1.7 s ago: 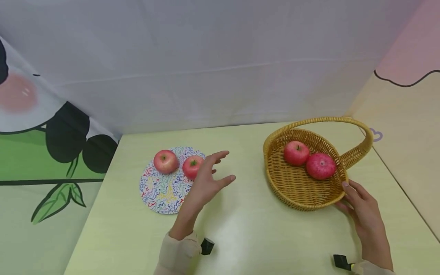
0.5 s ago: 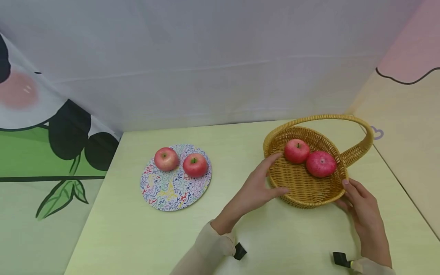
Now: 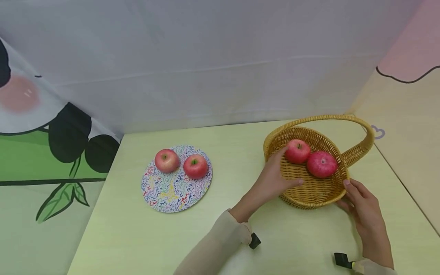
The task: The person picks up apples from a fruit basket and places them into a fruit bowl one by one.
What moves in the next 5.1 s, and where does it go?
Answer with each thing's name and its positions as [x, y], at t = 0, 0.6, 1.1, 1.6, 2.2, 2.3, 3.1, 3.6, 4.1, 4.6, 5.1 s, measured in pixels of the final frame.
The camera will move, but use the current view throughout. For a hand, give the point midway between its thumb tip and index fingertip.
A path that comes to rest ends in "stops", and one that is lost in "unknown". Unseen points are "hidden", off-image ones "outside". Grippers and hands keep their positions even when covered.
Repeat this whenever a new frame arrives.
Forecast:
red apple with green stem: [298, 151] [298, 151] [298, 151] [301, 151] [300, 151] [301, 150] [300, 150] [299, 151] [299, 154] [302, 165] [298, 174]
left hand: [289, 161] [291, 153] [293, 149] [296, 147] [295, 147] [295, 147] [295, 149] [294, 150] [295, 153] [301, 165] [297, 174]

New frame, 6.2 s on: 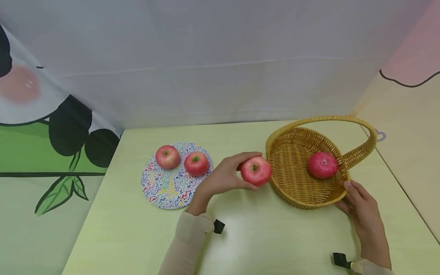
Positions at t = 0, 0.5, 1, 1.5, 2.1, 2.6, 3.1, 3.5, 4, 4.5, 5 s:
red apple with green stem: [256, 171] [234, 160] [206, 153] [182, 158] [160, 170] [155, 177] stops
left hand: [254, 171] [231, 158] [203, 151] [179, 154] [155, 165] [150, 173] stops

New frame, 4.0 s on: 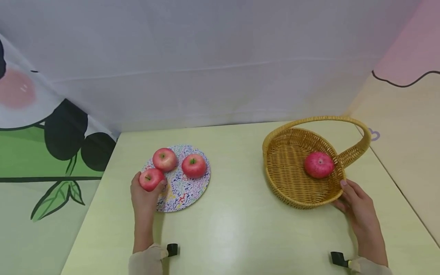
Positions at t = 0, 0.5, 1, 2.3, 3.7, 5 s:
left hand: [146, 177] [145, 177] [145, 177] [169, 166] [245, 171] [286, 164]

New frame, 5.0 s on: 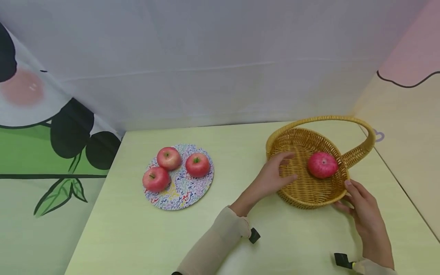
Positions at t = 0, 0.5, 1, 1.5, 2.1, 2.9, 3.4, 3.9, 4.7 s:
dark pinkish-red apple: [322, 165] [322, 165] [322, 165] [324, 166] [326, 164] [324, 164] [318, 158] [313, 162] [288, 178]
left hand: [290, 164] [299, 162] [311, 165] [317, 164] [319, 162] [318, 161] [311, 156] [307, 161] [283, 178]

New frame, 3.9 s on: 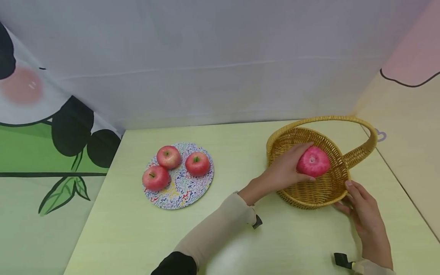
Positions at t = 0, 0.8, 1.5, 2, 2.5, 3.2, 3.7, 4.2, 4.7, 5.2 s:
dark pinkish-red apple: [313, 162] [289, 179] [252, 180] [223, 177] [190, 180] [179, 186] stops
left hand: [307, 161] [283, 178] [247, 178] [218, 177] [186, 178] [172, 183] stops

